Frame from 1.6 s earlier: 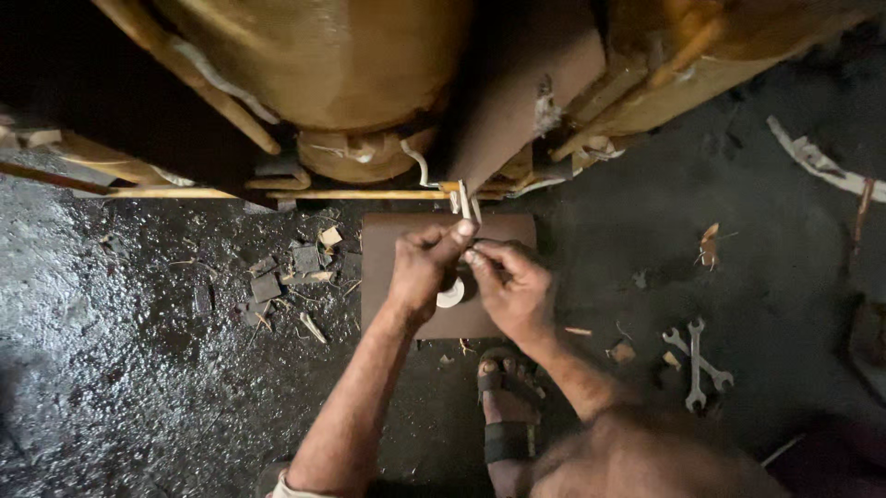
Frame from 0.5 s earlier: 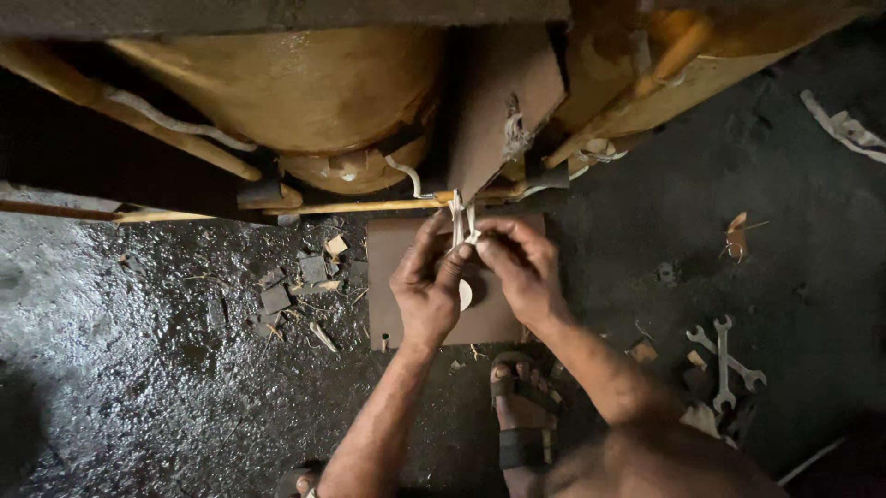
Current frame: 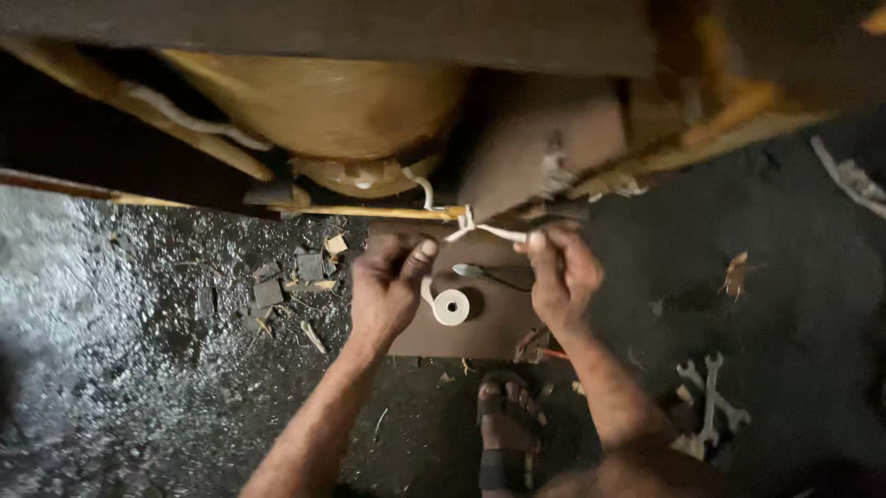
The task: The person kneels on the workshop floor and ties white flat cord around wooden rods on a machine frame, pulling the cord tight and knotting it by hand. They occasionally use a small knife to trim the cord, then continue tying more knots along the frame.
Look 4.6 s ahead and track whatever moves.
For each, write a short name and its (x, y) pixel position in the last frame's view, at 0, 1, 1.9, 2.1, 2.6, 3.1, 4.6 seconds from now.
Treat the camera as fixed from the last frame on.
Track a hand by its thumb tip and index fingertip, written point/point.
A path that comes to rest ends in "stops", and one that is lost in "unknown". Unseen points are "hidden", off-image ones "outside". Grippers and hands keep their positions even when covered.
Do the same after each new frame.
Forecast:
white flat cord: (485, 231) (474, 230) (478, 235) (477, 237) (480, 246) (495, 278) (478, 218)
dark-handled cutting pliers: (490, 275) (490, 275) (490, 275) (490, 275) (490, 275) hidden (532, 281)
left hand: (433, 250)/(430, 252) (468, 248)/(485, 238) (463, 240)/(478, 242) (465, 253)/(483, 246) (453, 243)/(459, 243) (485, 279)/(489, 255) (487, 241)/(470, 233)
right hand: (535, 234)/(534, 230) (471, 287)/(494, 282) (491, 245)/(496, 234) (492, 250)/(487, 232) (510, 242)/(504, 230) (520, 273)/(500, 268) (532, 298)/(519, 284)

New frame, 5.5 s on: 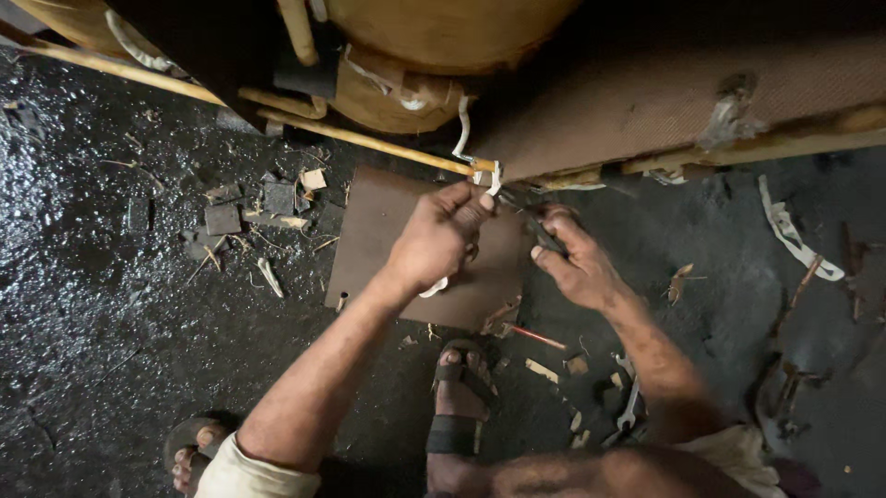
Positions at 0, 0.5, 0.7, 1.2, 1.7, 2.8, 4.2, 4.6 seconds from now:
white flat cord: (487, 199) (469, 223) (443, 273) (459, 228) (507, 317) (541, 216) (566, 196) (551, 211)
dark-handled cutting pliers: (533, 221) (536, 215) (537, 219) (486, 250) hidden (462, 243) stops
left hand: (488, 200)/(485, 220) (484, 198)/(487, 209) (480, 198)/(485, 212) (459, 229)/(457, 235) (509, 266)/(506, 246) (531, 219)/(526, 236) (532, 244)/(521, 245) (513, 245)/(510, 256)
right hand: (537, 256)/(538, 238) (553, 242)/(550, 221) (533, 240)/(557, 210) (477, 251)/(493, 234) (536, 273)/(544, 251) (580, 258)/(636, 214) (566, 239)/(541, 226) (545, 260)/(522, 258)

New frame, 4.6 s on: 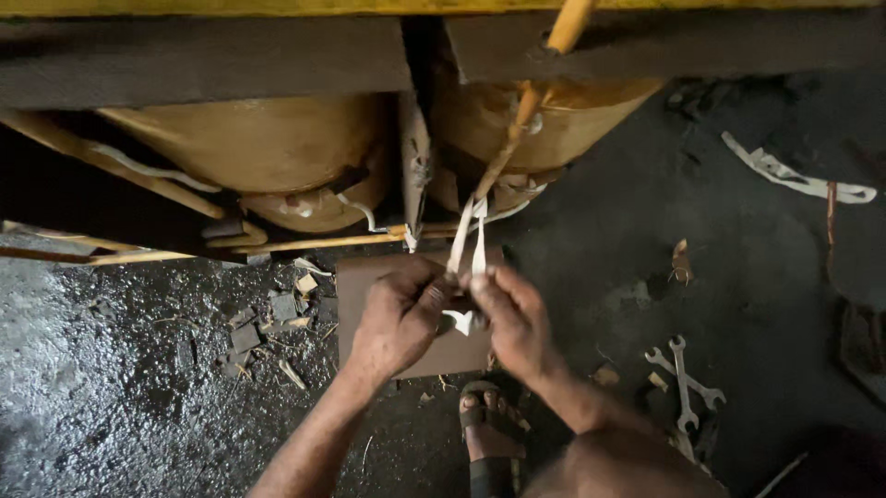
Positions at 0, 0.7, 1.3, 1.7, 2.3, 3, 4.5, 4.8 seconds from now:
white flat cord: (469, 246) (487, 228) (509, 221) (492, 214) (479, 224) (475, 228) (494, 221) (483, 222)
left hand: (442, 285)/(448, 294) (486, 278)/(486, 263) (526, 284)/(510, 262) (514, 290)/(496, 272) (482, 240)/(488, 255) (471, 252)/(456, 227) (481, 245)/(499, 245) (478, 242)/(496, 238)
right hand: (483, 286)/(468, 292) (520, 240)/(501, 241) (512, 192)/(510, 201) (491, 221)/(491, 223) (489, 286)/(486, 266) (486, 238)/(505, 205) (507, 268)/(526, 261) (479, 275)/(492, 271)

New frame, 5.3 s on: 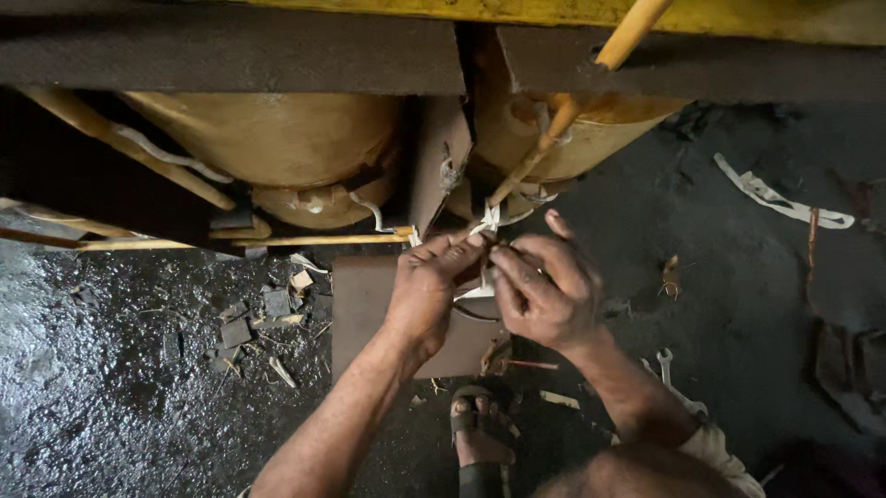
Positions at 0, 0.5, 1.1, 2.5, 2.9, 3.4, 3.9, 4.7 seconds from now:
white flat cord: (485, 228) (483, 240) (489, 249) (530, 255) (506, 301) (487, 228) (486, 220) (493, 232)
dark-handled cutting pliers: (475, 313) (475, 313) (475, 313) hidden hidden hidden hidden (521, 252)
left hand: (475, 241)/(491, 243) (466, 262)/(488, 247) (479, 266)/(480, 254) (495, 292)/(484, 280) (487, 264)/(472, 246) (490, 236)/(490, 253) (489, 234)/(484, 266) (489, 251)/(481, 254)
right hand: (509, 267)/(502, 250) (495, 257)/(493, 233) (505, 262)/(496, 247) (568, 215)/(552, 248) (508, 348)/(510, 332) (455, 321)/(449, 290) (471, 313)/(473, 306) (540, 290)/(556, 272)

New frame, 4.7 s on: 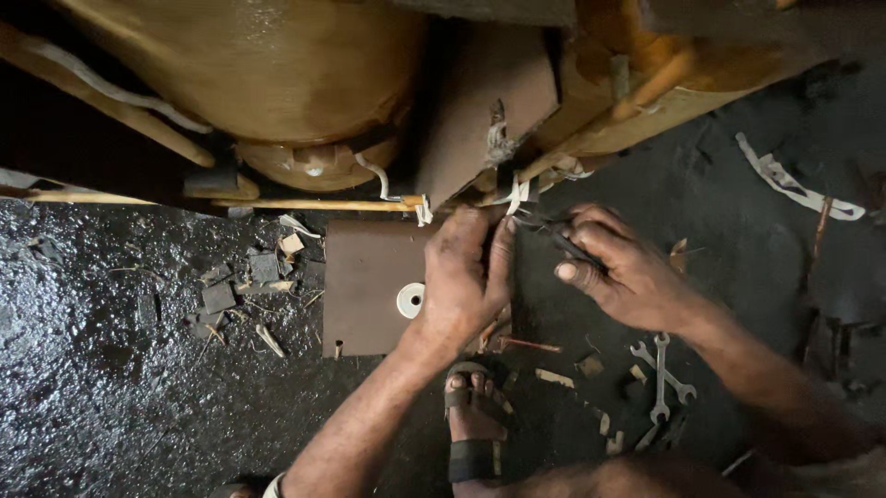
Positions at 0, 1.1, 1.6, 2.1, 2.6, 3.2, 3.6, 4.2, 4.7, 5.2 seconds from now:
white flat cord: (514, 205) (461, 315) (521, 295) (602, 209) (666, 99) (735, 277) (672, 192) (649, 117) (589, 231) (619, 118)
dark-handled cutting pliers: (554, 234) (464, 262) (508, 297) outside stops
left hand: (507, 226)/(498, 229) (486, 349)/(482, 347) (479, 305)/(472, 279) (593, 112)/(559, 73) (548, 56)/(568, 39) (864, 147)/outside (609, 44)/outside (649, 81)/outside (535, 96)/(550, 40) (594, 127)/(567, 125)
right hand: (558, 271)/(574, 252) (471, 277)/(485, 250) (569, 286)/(563, 250) (641, 76)/(637, 70) (676, 145)/(663, 71) (810, 103)/outside outside (607, 147)/(615, 99) (677, 72)/(667, 109) (619, 209)/(602, 163)

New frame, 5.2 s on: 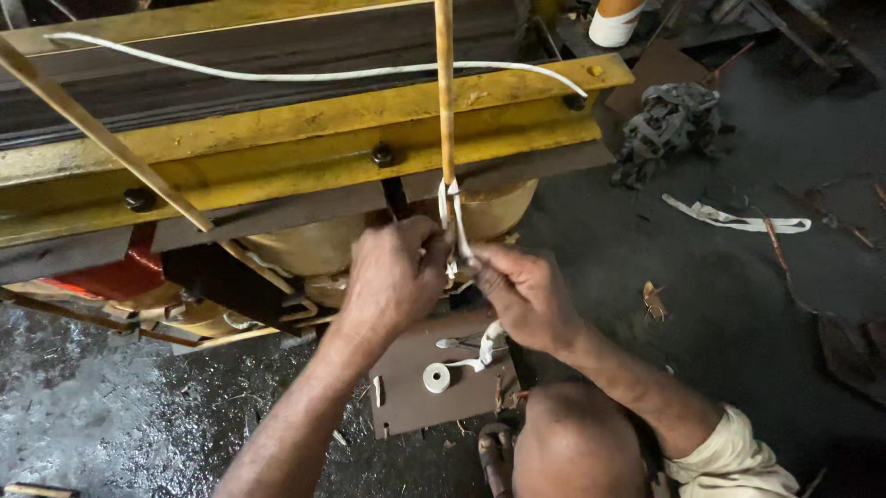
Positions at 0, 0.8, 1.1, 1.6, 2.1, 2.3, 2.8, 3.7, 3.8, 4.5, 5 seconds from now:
white flat cord: (457, 228) (443, 218) (451, 209) (458, 207) (448, 211) (450, 214) (449, 212) (446, 218) (447, 213) (456, 201) (460, 198)
left hand: (439, 235)/(437, 237) (437, 233)/(450, 214) (468, 244)/(464, 237) (453, 243)/(438, 224) (452, 236)/(457, 235) (454, 240)/(460, 228) (446, 250)/(441, 237) (438, 257)/(432, 240) (443, 260)/(439, 239) (450, 245)/(431, 256) (442, 232)/(429, 238)
right hand: (478, 265)/(465, 247) (438, 175)/(464, 175) (438, 176)/(457, 163) (490, 235)/(486, 224) (470, 234)/(457, 231) (455, 229)/(444, 223) (460, 219)/(460, 210) (460, 243)/(451, 220) (462, 250)/(456, 230) (475, 216)/(482, 232) (489, 213)/(500, 212)

